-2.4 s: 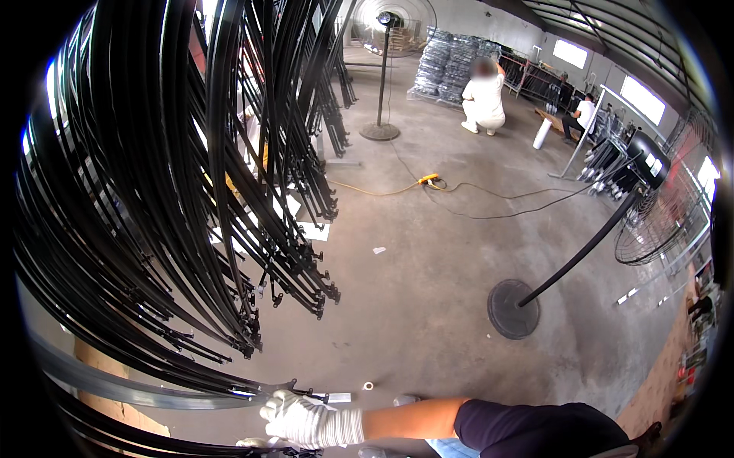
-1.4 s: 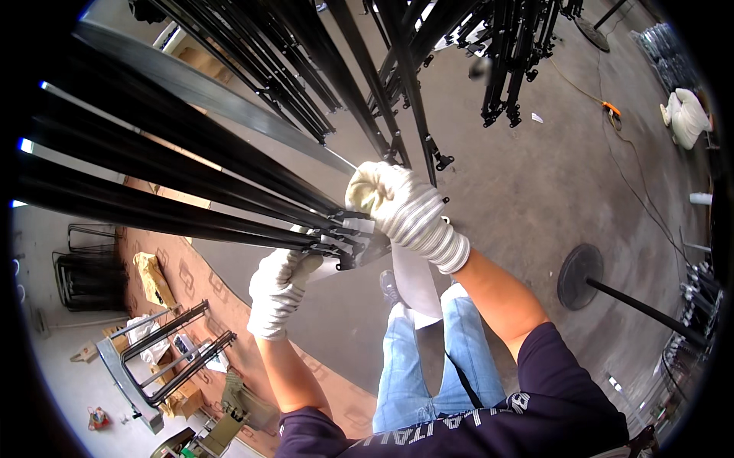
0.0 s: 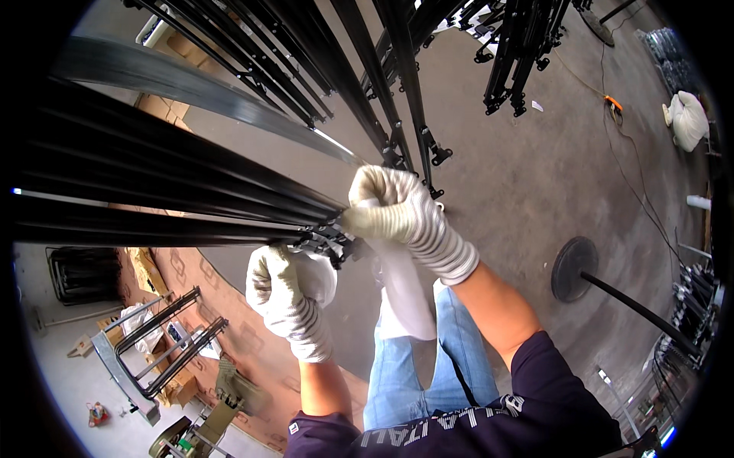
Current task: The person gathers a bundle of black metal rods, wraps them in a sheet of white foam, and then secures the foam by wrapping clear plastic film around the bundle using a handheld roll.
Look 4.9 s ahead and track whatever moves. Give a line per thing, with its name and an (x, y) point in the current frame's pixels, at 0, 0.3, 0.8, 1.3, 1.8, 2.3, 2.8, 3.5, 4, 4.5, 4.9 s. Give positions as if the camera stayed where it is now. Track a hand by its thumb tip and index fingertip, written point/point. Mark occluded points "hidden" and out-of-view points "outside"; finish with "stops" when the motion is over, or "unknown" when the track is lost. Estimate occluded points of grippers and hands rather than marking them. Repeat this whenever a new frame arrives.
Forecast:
bundle of black metal rods: (178, 189) (188, 180) (203, 153) (201, 162) (201, 162) (201, 162) (169, 136) (163, 148) (177, 179) (163, 200) (173, 198)
white foam sheet: (396, 275) (420, 301) (450, 290) (421, 271) (391, 271) (415, 322) (345, 282) (328, 252) (345, 252) (341, 217) (343, 248)
left hand: (276, 251)/(290, 258) (328, 242)/(325, 248) (377, 246)/(324, 202) (415, 175)/(365, 127) (302, 264)/(265, 244) (358, 257)/(348, 236) (297, 239)/(293, 203) (299, 201)/(284, 187) (337, 262)/(329, 202) (316, 247)/(306, 193) (329, 249)/(325, 213)
right hand: (342, 219)/(374, 212) (345, 210)/(347, 204) (398, 243)/(381, 195) (406, 214)/(400, 203) (412, 273)/(407, 245) (351, 271)/(344, 252) (351, 235)/(344, 153) (322, 232)/(311, 203) (344, 216)/(308, 178) (384, 241)/(381, 231) (313, 223)/(289, 185)

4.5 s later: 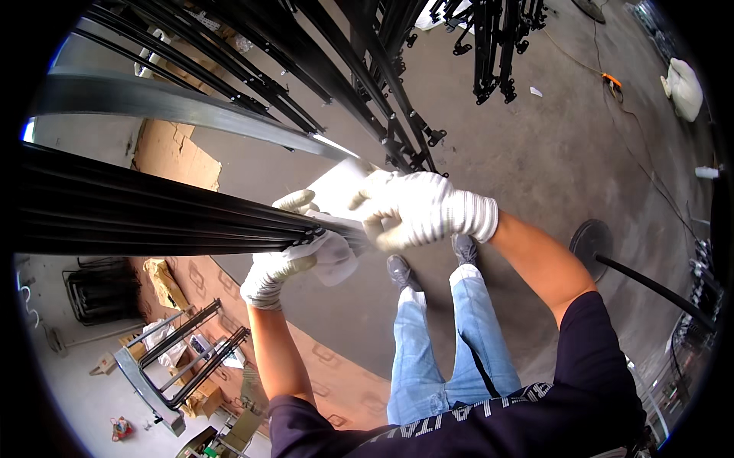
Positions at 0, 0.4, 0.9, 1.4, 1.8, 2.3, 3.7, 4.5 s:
bundle of black metal rods: (172, 214) (180, 212) (165, 239) (170, 225) (170, 176) (170, 176) (205, 184) (231, 154)
white foam sheet: (338, 218) (342, 246) (341, 245) (379, 247) (447, 219) (476, 252) (487, 205) (453, 193)
left hand: (318, 248)/(305, 198) (330, 249)/(324, 215) (317, 256)/(316, 231) (316, 268)/(252, 209) (459, 229)/(416, 190) (387, 91)/(350, 105) (401, 135)/(390, 133) (407, 127)/(411, 112)
right hand: (380, 237)/(377, 228) (310, 225)/(288, 192) (371, 230)/(368, 216) (432, 269)/(419, 247) (457, 216)/(455, 208) (438, 200)/(433, 195) (431, 164)/(432, 147) (436, 178)/(432, 165)

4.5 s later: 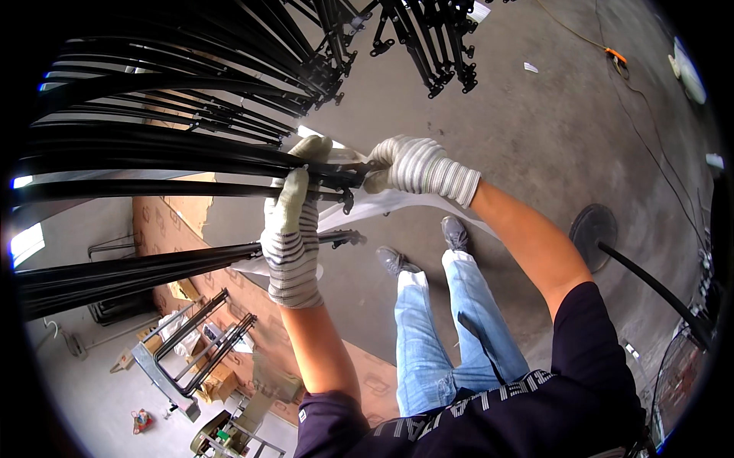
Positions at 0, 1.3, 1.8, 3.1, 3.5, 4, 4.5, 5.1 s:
bundle of black metal rods: (166, 212) (174, 198) (171, 197) (171, 197) (148, 210) (214, 180) (245, 160) (235, 178)
white foam sheet: (396, 204) (418, 175) (416, 190) (377, 239) (344, 319) (352, 325) (341, 306) (353, 333)
left hand: (294, 168)/(314, 140) (327, 195)/(337, 163) (276, 266)/(233, 241) (215, 284)/(165, 290) (275, 266)/(244, 222) (320, 260)/(301, 242) (326, 262)/(329, 242) (373, 284)/(301, 232)
right hand: (373, 192)/(374, 174) (359, 166)/(361, 166) (315, 174)/(324, 165) (326, 170)/(327, 186) (283, 252)/(287, 258) (309, 258)/(320, 262) (334, 227)/(328, 234) (343, 249)/(344, 253)

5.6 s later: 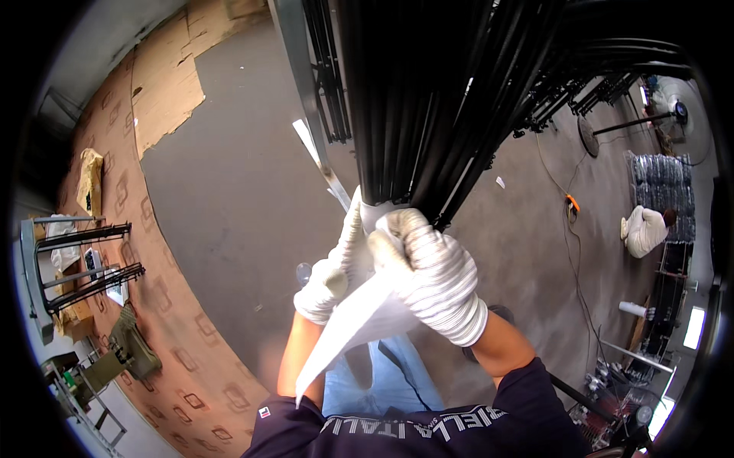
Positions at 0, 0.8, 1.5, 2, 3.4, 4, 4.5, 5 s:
bundle of black metal rods: (419, 103) (397, 81) (365, 80) (365, 82) (381, 81) (375, 80) (358, 84) (322, 75)
white foam sheet: (361, 303) (398, 256) (433, 241) (391, 275) (391, 243) (393, 239) (408, 259) (400, 267)
left hand: (382, 272)/(360, 207) (347, 226)/(359, 158) (354, 126)/(362, 109) (372, 158)/(348, 116) (418, 162)/(370, 116) (416, 161)/(365, 110) (369, 172)/(356, 134) (380, 157)/(368, 142)
right hand: (379, 238)/(389, 224) (456, 190)/(436, 156) (437, 195)/(436, 181) (406, 205)/(421, 175) (425, 193)/(435, 177) (410, 190)/(429, 150) (405, 199)/(409, 162) (398, 209)/(394, 181)

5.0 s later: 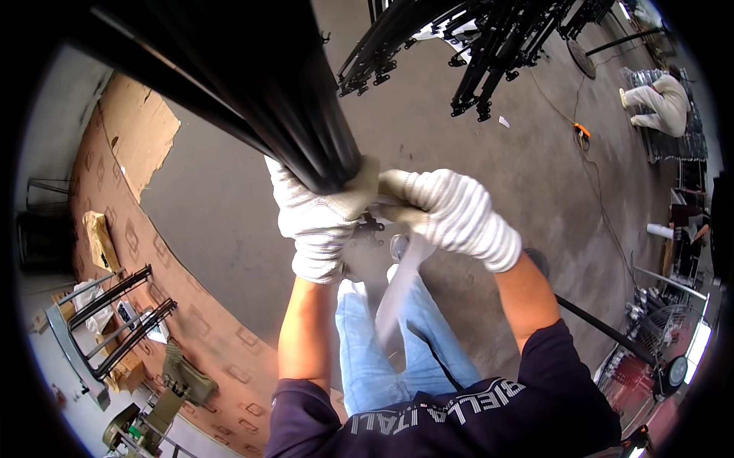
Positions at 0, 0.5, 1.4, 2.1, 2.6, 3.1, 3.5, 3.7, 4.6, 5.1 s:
bundle of black metal rods: (252, 86) (196, 101) (170, 133) (184, 93) (205, 82) (202, 94) (120, 161) (143, 166) (170, 172) (197, 144)
white foam sheet: (401, 275) (448, 181) (352, 221) (317, 268) (336, 284) (428, 241) (375, 203) (335, 222) (364, 233) (374, 270)
left hand: (350, 154)/(330, 141) (342, 171)/(312, 149) (328, 223)/(313, 178) (301, 261)/(300, 242) (324, 272)/(326, 275) (396, 200)/(395, 197) (376, 229)/(349, 180) (368, 261)/(362, 223) (350, 254)/(317, 204) (366, 207)/(374, 186)
right hand: (385, 210)/(373, 177) (450, 141)/(442, 134) (286, 154)/(287, 115) (325, 232)/(345, 168) (319, 227)/(336, 157) (436, 207)/(366, 191) (388, 218)/(356, 211) (341, 200)/(332, 194) (396, 194)/(395, 194) (439, 291)/(424, 255)

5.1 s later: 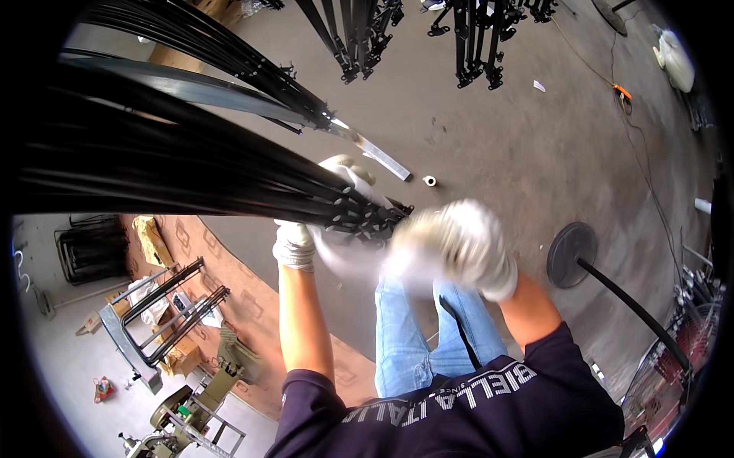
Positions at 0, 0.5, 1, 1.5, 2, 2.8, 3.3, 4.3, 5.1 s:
bundle of black metal rods: (195, 166) (189, 145) (192, 141) (230, 123) (247, 129) (198, 131) (226, 136) (180, 163) (175, 154)
white foam sheet: (356, 258) (333, 230) (329, 224) (425, 184) (464, 196) (461, 208) (450, 141) (443, 142) (403, 212)
left hand: (354, 196)/(363, 174) (276, 198)/(264, 183) (339, 189)/(326, 152) (370, 190)/(369, 148) (296, 218)/(264, 187) (423, 177)/(388, 160) (433, 157)/(404, 155) (390, 219)/(383, 199) (355, 241)/(285, 235)
right hand: (409, 281)/(400, 243) (339, 165)/(333, 144) (364, 182)/(320, 139) (392, 182)/(340, 118) (480, 161)/(454, 144) (439, 111)/(426, 113) (449, 73)/(440, 72) (440, 52)/(433, 62) (367, 184)/(369, 196)

